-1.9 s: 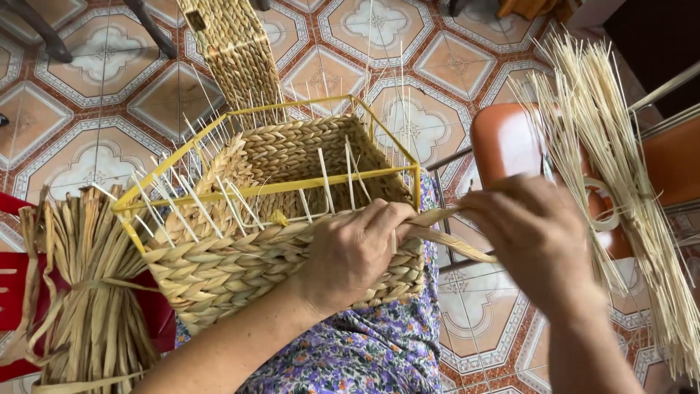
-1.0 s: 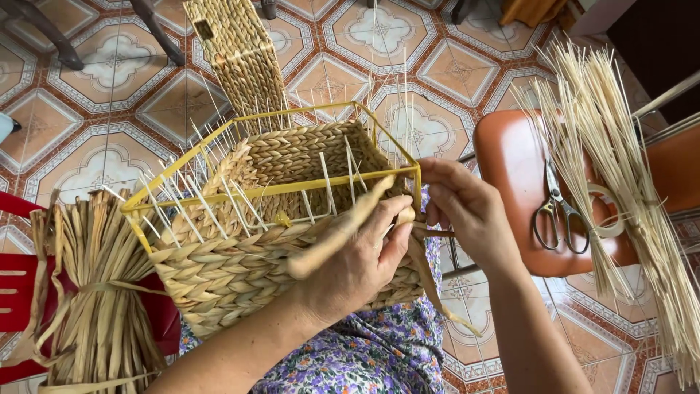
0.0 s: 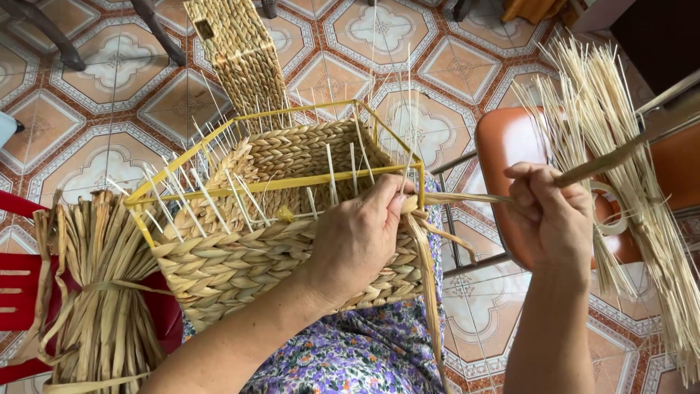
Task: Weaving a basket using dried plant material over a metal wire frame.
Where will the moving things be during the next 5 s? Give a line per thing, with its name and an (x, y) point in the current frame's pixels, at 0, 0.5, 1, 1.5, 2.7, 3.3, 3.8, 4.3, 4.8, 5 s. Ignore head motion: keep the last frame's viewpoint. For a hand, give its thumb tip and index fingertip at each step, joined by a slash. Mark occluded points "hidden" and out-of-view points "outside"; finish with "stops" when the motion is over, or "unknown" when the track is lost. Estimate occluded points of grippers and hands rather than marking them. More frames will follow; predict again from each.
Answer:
long thick dried plant strand: (552, 184) (573, 242) (525, 294) (430, 304) (418, 303) (458, 294) (470, 275) (470, 281) (456, 307) (453, 300)
slender dried plant strand: (430, 295) (431, 308) hidden hidden (478, 104) (424, 141) (424, 132) (439, 154) (357, 274) (320, 328)
left hand: (404, 198)/(405, 191) (450, 218)/(432, 207) (414, 193)/(412, 196) (410, 210)/(417, 198) (401, 186)/(385, 184) (404, 208)/(396, 200) (418, 235)/(401, 206) (385, 270)/(390, 215) (339, 317)/(349, 315) (292, 347)/(275, 387)
right hand: (543, 172)/(517, 179) (595, 215)/(568, 218) (444, 229)/(440, 209) (424, 186)/(427, 172) (425, 199)/(432, 183) (412, 218)/(429, 202) (425, 226)/(438, 212) (433, 221)/(445, 206) (430, 230)/(420, 208) (431, 212)/(422, 190)

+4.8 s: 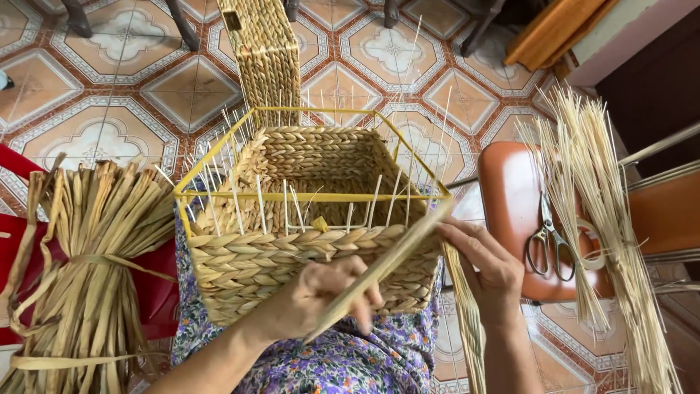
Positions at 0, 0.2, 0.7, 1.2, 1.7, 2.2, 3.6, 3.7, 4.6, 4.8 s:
long thick dried plant strand: (465, 312) (462, 306) (471, 217) (289, 296) (331, 319) (261, 264) (213, 217) (230, 186) (217, 220) (212, 259)
slender dried plant strand: (377, 271) (345, 316) (375, 330) (376, 313) (397, 281) (346, 374) (235, 301) (236, 302) (261, 281) (256, 280)
left hand: (355, 310)/(373, 306) (325, 327)/(315, 359) (440, 215)/(436, 213) (387, 242)/(378, 203) (367, 332)/(375, 309) (432, 301)/(404, 246) (370, 228)/(364, 206) (363, 231)/(354, 220) (379, 229)/(384, 222) (381, 226)/(385, 217)
right hand: (446, 240)/(441, 219) (448, 224)/(444, 203) (453, 215)/(450, 206) (433, 221)/(424, 207) (431, 215)/(432, 209) (431, 208)/(432, 196) (413, 219)/(406, 206) (412, 216)/(412, 206) (409, 207)/(418, 205) (411, 210)/(417, 205)

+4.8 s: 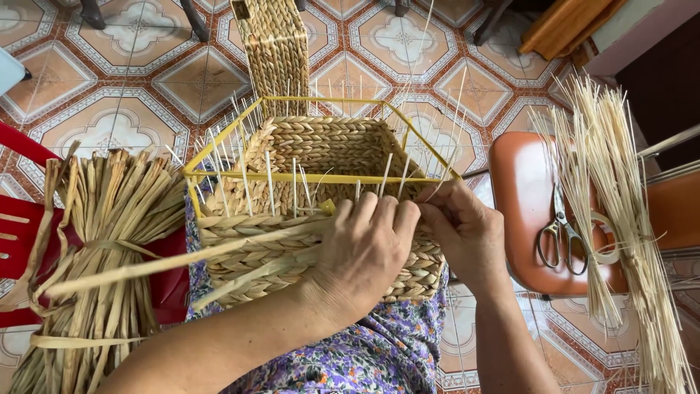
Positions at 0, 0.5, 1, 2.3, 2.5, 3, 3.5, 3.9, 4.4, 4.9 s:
long thick dried plant strand: (219, 251) (230, 233) (217, 148) (311, 200) (297, 187) (335, 290) (386, 223) (221, 246) (446, 121) (206, 215)
slender dried plant strand: (262, 274) (257, 307) (272, 278) (153, 227) (172, 190) (218, 287) (233, 260) (165, 261) (270, 254) (361, 247)
left hand: (390, 223)/(395, 214) (399, 249)/(388, 233) (396, 224)/(396, 220) (381, 252)/(370, 226) (383, 227)/(379, 223) (404, 256)/(408, 251) (372, 256)/(358, 230) (357, 250)/(365, 229) (396, 208)/(405, 173) (345, 240)/(338, 200)
right hand: (421, 207)/(428, 202) (422, 203)/(425, 198) (421, 202)/(427, 196) (406, 217)/(408, 200) (414, 212)/(418, 203) (414, 215)/(406, 201) (416, 209)/(420, 202) (394, 235)/(390, 208) (409, 213)/(411, 208) (383, 225)/(377, 212)

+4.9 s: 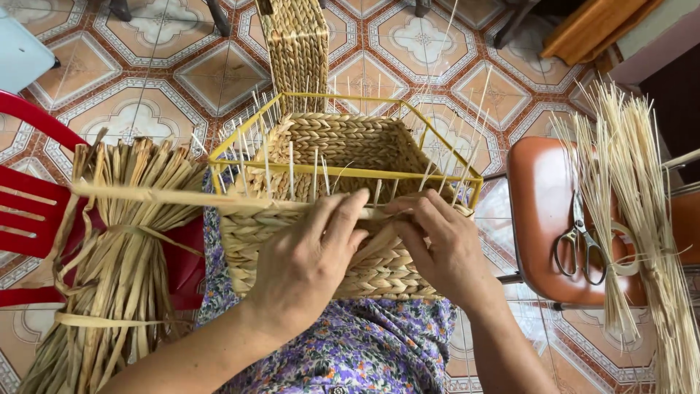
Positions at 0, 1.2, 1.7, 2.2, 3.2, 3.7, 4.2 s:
long thick dried plant strand: (230, 201) (251, 238) (335, 190) (411, 221) (320, 145) (273, 106) (249, 217)
slender dried plant strand: (377, 241) (393, 225) (160, 250) (291, 344) hidden hidden (348, 275)
left hand: (363, 232)/(358, 192) (348, 241)/(355, 207) (334, 222)/(343, 234) (387, 229)/(386, 237) (346, 249)/(363, 210) (348, 244)/(334, 209) (347, 232)/(336, 234)
right hand: (399, 221)/(393, 208) (412, 204)/(419, 197) (390, 217)/(393, 207) (405, 207)/(402, 200) (418, 217)/(415, 205) (375, 211)/(386, 198) (397, 229)/(377, 210)

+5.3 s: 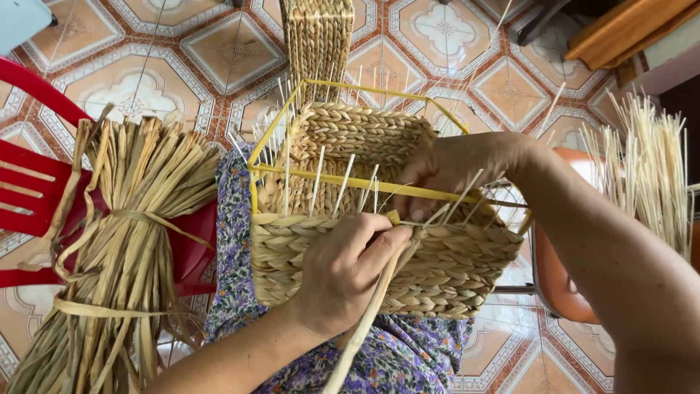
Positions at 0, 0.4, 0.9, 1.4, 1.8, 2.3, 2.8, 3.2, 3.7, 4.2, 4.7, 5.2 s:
long thick dried plant strand: (370, 312) (376, 294) (434, 207) (414, 200) (407, 203) (354, 263) (318, 323) (268, 284) (260, 260) (314, 225) (419, 199) (353, 227)
slender dried plant strand: (407, 254) (392, 283) (388, 289) (388, 289) (388, 289) (388, 289) (388, 289) (388, 301) (391, 283) (172, 280) (206, 294) (324, 314)
left hand: (402, 248)/(402, 230) (414, 259)/(414, 238) (378, 243)/(383, 230) (373, 242)/(383, 227) (376, 243)/(382, 231) (362, 273)/(355, 262) (379, 282)/(379, 249) (336, 243)/(342, 241) (401, 361)/(380, 282) (361, 253)/(358, 223) (386, 214)/(377, 208) (348, 239)/(335, 215)
right hand: (413, 219)/(402, 219) (422, 224)/(404, 222) (421, 170)/(406, 170) (420, 175)/(402, 176) (418, 176)/(401, 177) (409, 217)/(392, 212) (580, 152)/(571, 143) (421, 223)/(447, 208) (478, 208)/(475, 200) (389, 224)/(391, 208) (419, 210)/(419, 201) (387, 223)/(387, 212)

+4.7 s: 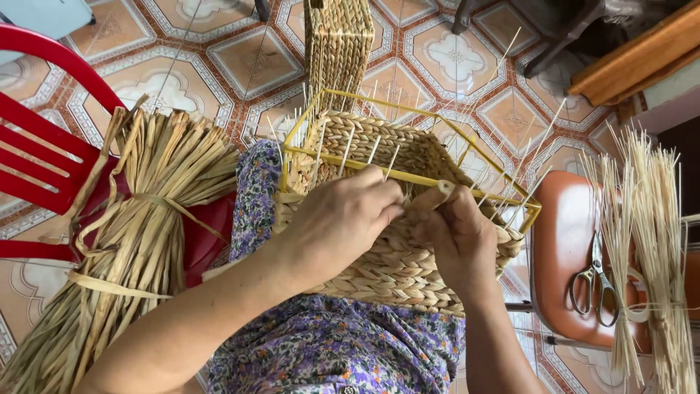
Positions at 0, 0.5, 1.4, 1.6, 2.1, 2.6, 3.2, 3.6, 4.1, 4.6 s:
long thick dried plant strand: (427, 200) (364, 219) (391, 204) (340, 190) (387, 289) (275, 190) (247, 219) (345, 196) (345, 206) (322, 204)
slender dried plant strand: (224, 269) (334, 296) (358, 222) (362, 234) (373, 262) (355, 230) (296, 266) (256, 291) (287, 285) (308, 259)
left hand: (395, 211)/(386, 206) (358, 230)/(348, 207) (323, 206)/(344, 225) (368, 190)/(387, 179) (373, 260)/(385, 256) (349, 215)/(340, 181) (335, 236)/(347, 208) (340, 206)/(360, 198) (344, 225)/(346, 205) (318, 237)/(299, 201)
right hand: (426, 211)/(427, 202) (396, 219)/(397, 208) (377, 216)/(380, 204) (385, 209)/(390, 201) (386, 203)/(385, 198) (382, 210)/(380, 198) (414, 215)/(416, 204) (367, 202)/(370, 196) (362, 203)/(352, 192) (394, 207)/(395, 192)

